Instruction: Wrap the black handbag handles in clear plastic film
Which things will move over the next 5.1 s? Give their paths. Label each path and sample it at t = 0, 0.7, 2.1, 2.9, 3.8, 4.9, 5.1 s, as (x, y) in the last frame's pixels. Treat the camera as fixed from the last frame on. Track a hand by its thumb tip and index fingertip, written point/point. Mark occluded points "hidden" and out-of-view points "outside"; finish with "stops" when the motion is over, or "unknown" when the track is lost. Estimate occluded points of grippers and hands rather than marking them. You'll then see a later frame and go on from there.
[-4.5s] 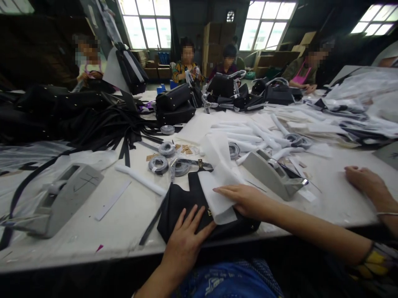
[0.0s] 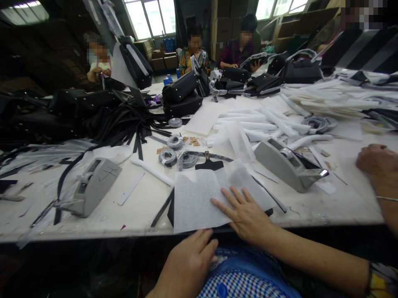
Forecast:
white translucent wrapping sheet: (215, 197) (213, 191) (212, 191) (211, 178) (212, 181) stops
black handbag with gold clasp: (216, 201) (216, 201) (216, 201) (214, 192) (215, 194) stops
left hand: (216, 249)/(222, 234) (211, 216)/(216, 202) (213, 223)/(215, 205) (210, 201)/(202, 178) (205, 204)/(201, 186) (202, 182)/(201, 180) (203, 182)/(203, 179)
right hand: (227, 220)/(212, 199) (229, 213)/(220, 202) (233, 215)/(222, 201) (224, 185)/(222, 179) (224, 186)/(226, 182) (221, 182)/(226, 181) (221, 182)/(225, 181)

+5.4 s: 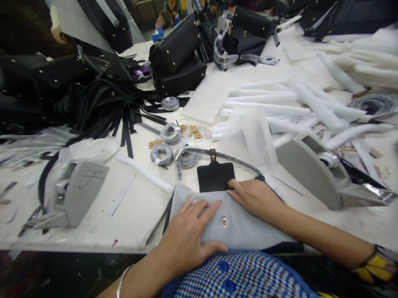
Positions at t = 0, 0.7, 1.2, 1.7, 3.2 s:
white translucent wrapping sheet: (223, 219) (224, 241) (223, 248) stops
black handbag with gold clasp: (225, 219) (225, 223) (225, 224) (225, 229) (222, 226)
left hand: (227, 247)/(219, 203) (223, 254)/(224, 216) (224, 256)/(223, 217) (223, 255)/(219, 218) (223, 254)/(231, 239)
right hand: (230, 192)/(234, 190) (240, 214)/(232, 191) (218, 172)/(216, 168) (234, 228)/(219, 223) (225, 228)/(222, 226)

